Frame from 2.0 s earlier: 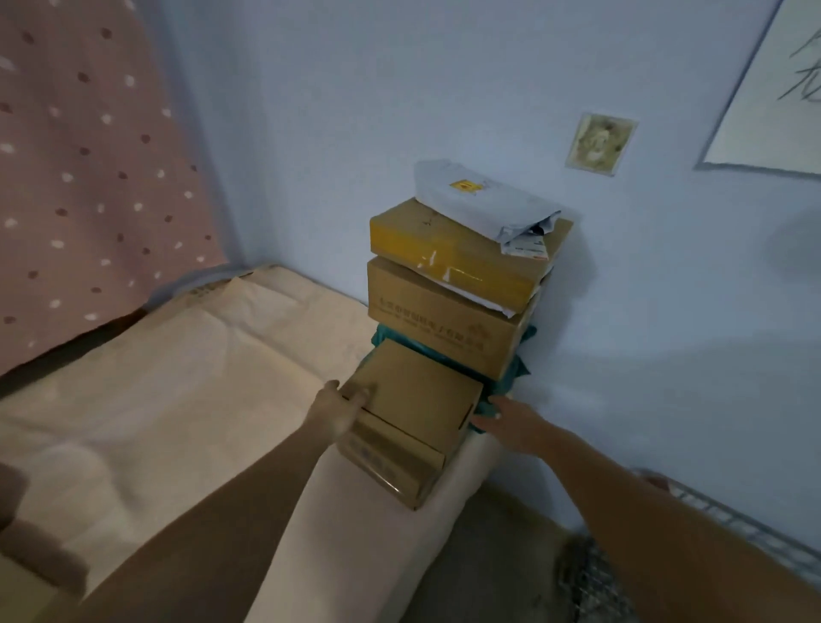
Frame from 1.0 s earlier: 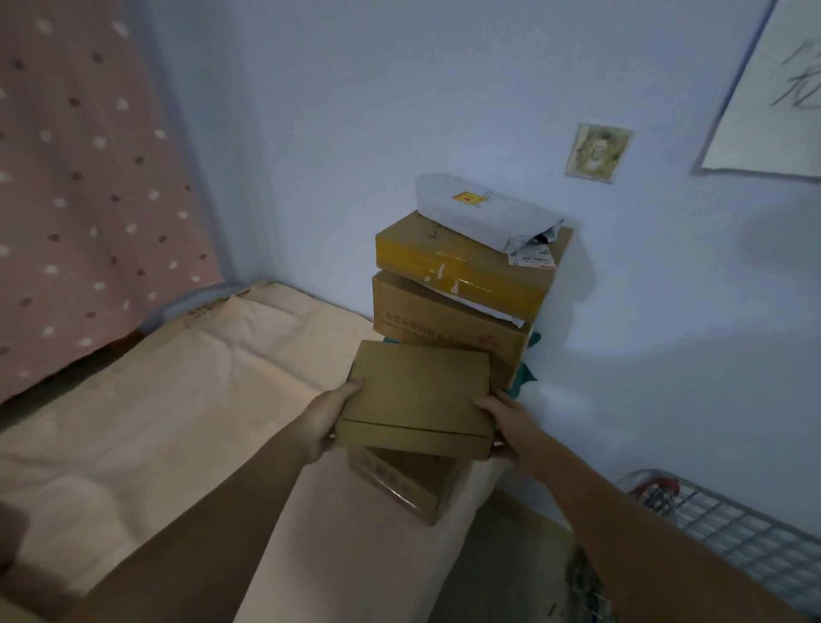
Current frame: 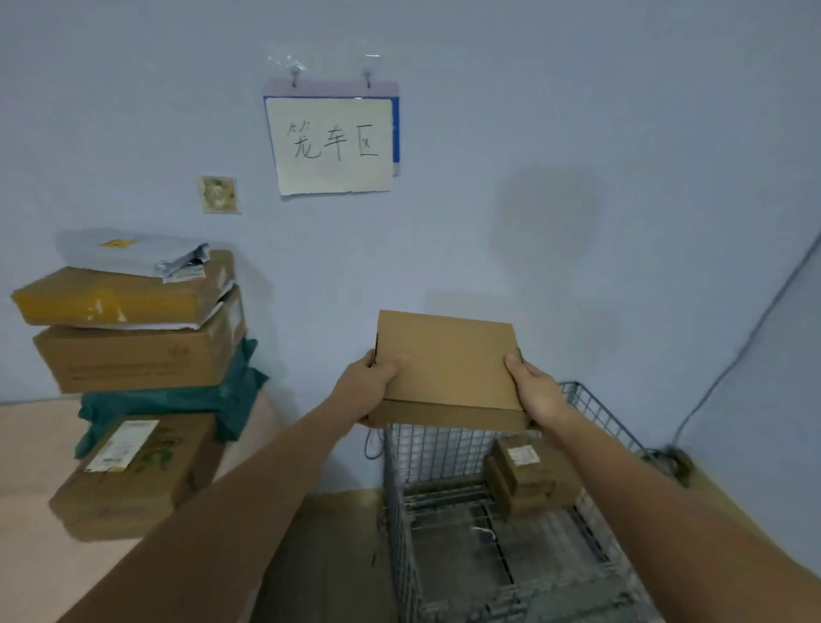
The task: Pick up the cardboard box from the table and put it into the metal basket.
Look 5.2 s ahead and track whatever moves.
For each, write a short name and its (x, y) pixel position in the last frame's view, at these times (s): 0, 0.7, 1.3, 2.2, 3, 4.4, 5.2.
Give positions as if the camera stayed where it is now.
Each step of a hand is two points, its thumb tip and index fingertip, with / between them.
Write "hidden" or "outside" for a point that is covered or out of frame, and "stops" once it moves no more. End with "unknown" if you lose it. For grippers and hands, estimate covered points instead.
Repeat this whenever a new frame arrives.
flat plain cardboard box: (448, 367) (671, 397) (646, 380) (564, 411) (535, 468) (661, 405) hidden
left hand: (407, 351)/(398, 360) (631, 366)/(611, 378) (627, 361)/(598, 371) (558, 396)/(548, 403) (536, 457)/(520, 449) (568, 265)/(539, 240) (173, 471)/(59, 423)
right hand: (510, 352)/(505, 357) (768, 399)/(764, 419) (722, 377)/(720, 389) (614, 401)/(616, 400) (575, 462)/(577, 464) (649, 262)/(644, 245) (347, 371)/(324, 335)

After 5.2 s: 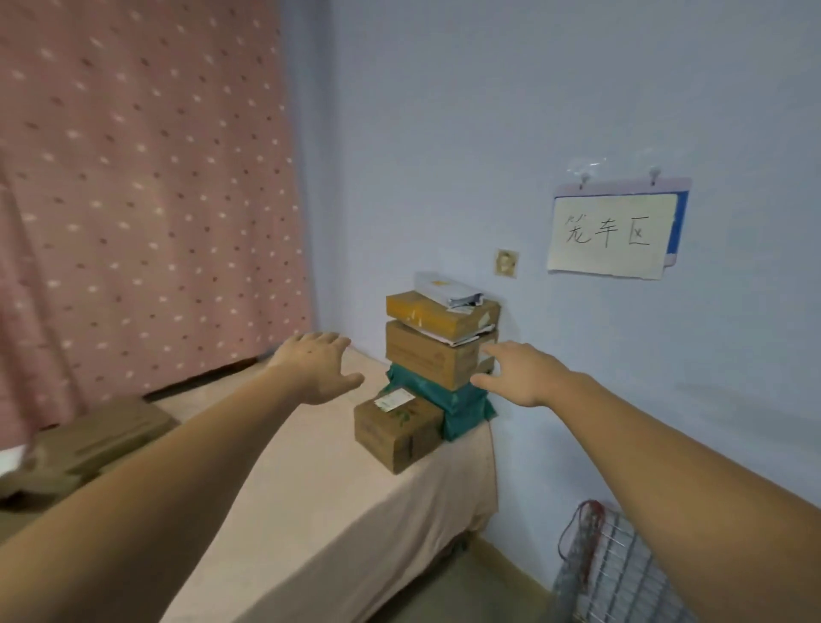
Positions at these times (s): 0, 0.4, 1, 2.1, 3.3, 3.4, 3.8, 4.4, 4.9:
cardboard box with green logo: (399, 426) (399, 426) (399, 426) (383, 411) (708, 591) outside outside outside outside
left hand: (365, 372)/(349, 336) (329, 368)/(314, 343) (357, 375)/(347, 363) (361, 384)/(354, 398) (655, 511)/(663, 516) (714, 537)/(710, 540) outside outside outside
right hand: (470, 379)/(479, 357) (422, 357)/(429, 345) (421, 391)/(432, 389) (397, 407)/(407, 416) outside outside outside outside outside

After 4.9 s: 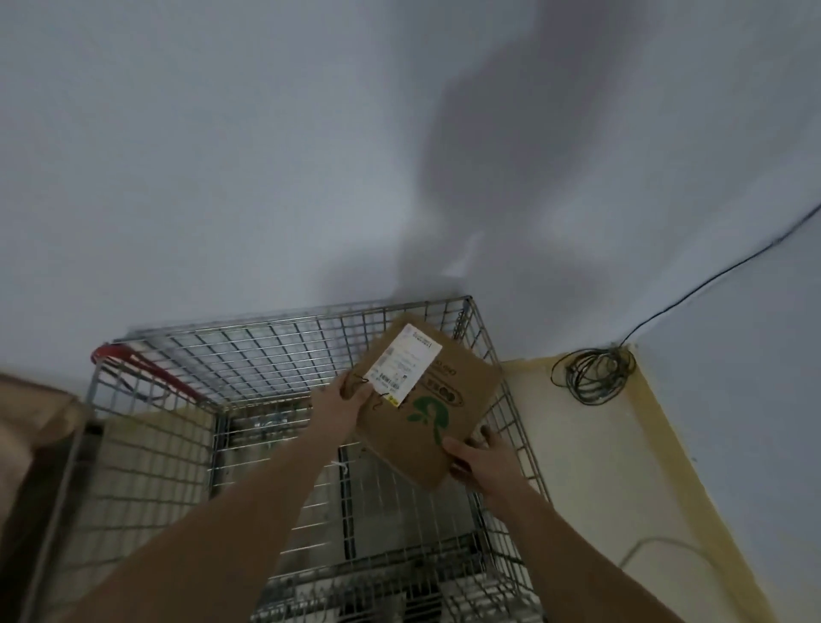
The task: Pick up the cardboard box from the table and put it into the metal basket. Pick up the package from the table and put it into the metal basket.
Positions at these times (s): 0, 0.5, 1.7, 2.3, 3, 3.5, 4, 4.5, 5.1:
cardboard box with green logo: (421, 399) (429, 383) (428, 362) stops
left hand: (371, 382)/(351, 370) (400, 365)/(376, 347) (317, 327)/(291, 259) unknown
right hand: (443, 445)/(475, 425) (419, 416)/(426, 416) (471, 335)/(488, 301) unknown

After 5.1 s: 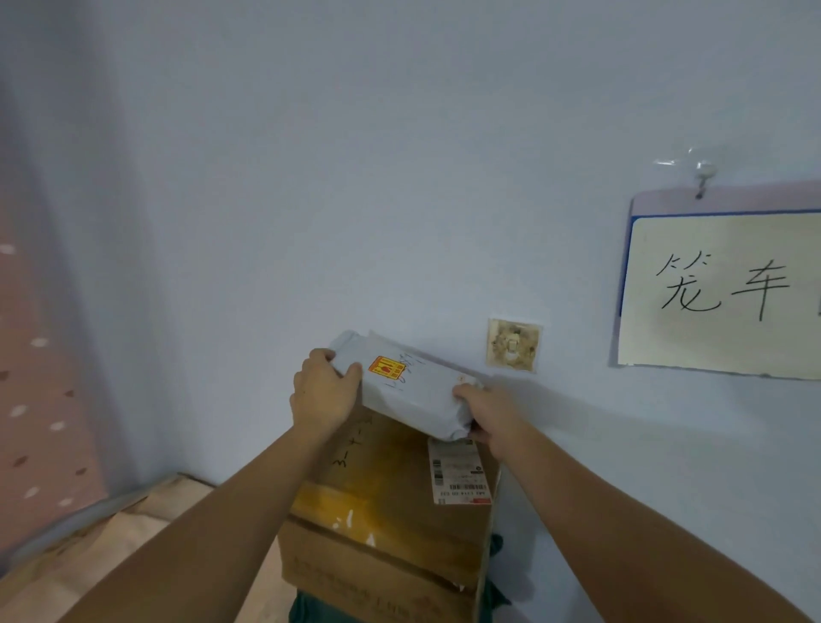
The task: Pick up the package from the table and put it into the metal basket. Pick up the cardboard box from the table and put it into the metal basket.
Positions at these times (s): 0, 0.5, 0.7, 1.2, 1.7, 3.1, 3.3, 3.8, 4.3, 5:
thick white package with yellow sticker: (405, 385) (568, 444) (709, 519) hidden hidden outside outside outside outside outside
left hand: (354, 362)/(330, 353) (496, 418)/(490, 437) (617, 474)/(612, 482) unknown
right hand: (452, 390)/(459, 395) (641, 435)/(644, 432) outside unknown

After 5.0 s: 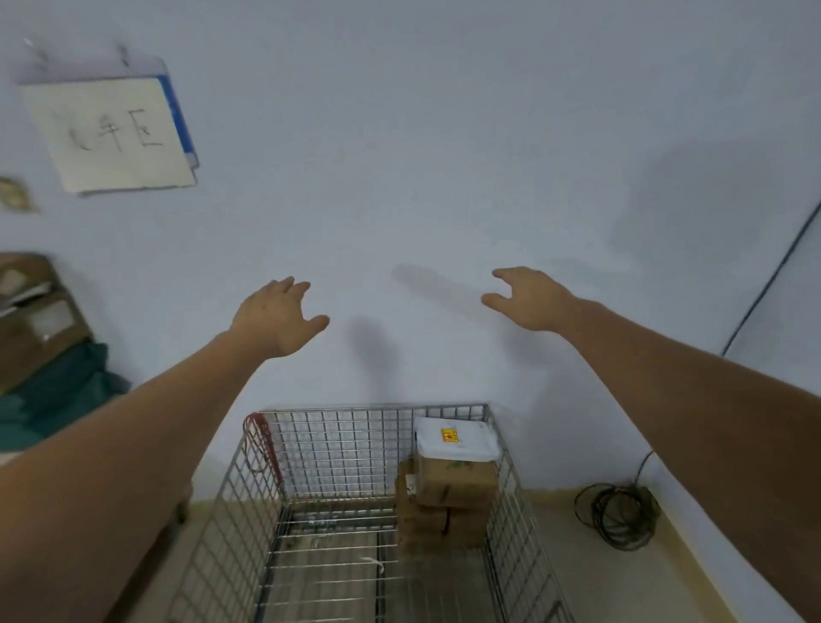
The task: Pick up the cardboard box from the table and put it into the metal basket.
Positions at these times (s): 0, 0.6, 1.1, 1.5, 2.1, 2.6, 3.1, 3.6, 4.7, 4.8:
cardboard box with yellow tape: (23, 276) (23, 276) (23, 276) (23, 276) (23, 276) outside outside outside (369, 408) (404, 415)
left hand: (325, 314)/(301, 279) outside outside outside outside outside outside outside (243, 351)/(249, 358) (292, 360)/(300, 364)
right hand: (484, 295)/(498, 271) (245, 303)/(286, 258) outside outside outside outside outside outside (415, 445)/(459, 441) (460, 448)/(509, 458)

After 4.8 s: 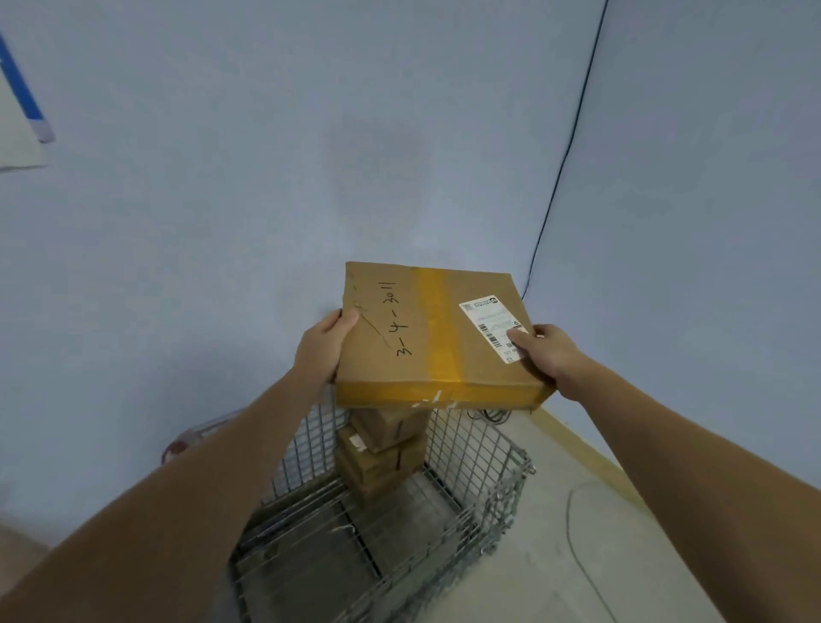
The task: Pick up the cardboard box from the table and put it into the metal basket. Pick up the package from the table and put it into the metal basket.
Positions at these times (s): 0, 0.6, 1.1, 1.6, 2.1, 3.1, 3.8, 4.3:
cardboard box with yellow tape: (437, 334) (449, 339) (428, 404) (424, 480) (416, 512) (424, 469) hidden hidden
left hand: (356, 311)/(359, 315) (394, 333)/(384, 347) (385, 425)/(382, 433) (388, 504)/(384, 507) (385, 537)/(388, 543) (356, 426)/(336, 426) (122, 320)/(25, 305) unknown
right hand: (508, 327)/(524, 329) (491, 335)/(499, 334) (461, 398)/(464, 395) (456, 474)/(462, 464) (443, 498)/(447, 496) (430, 423)/(427, 422) (311, 252)/(296, 222) outside

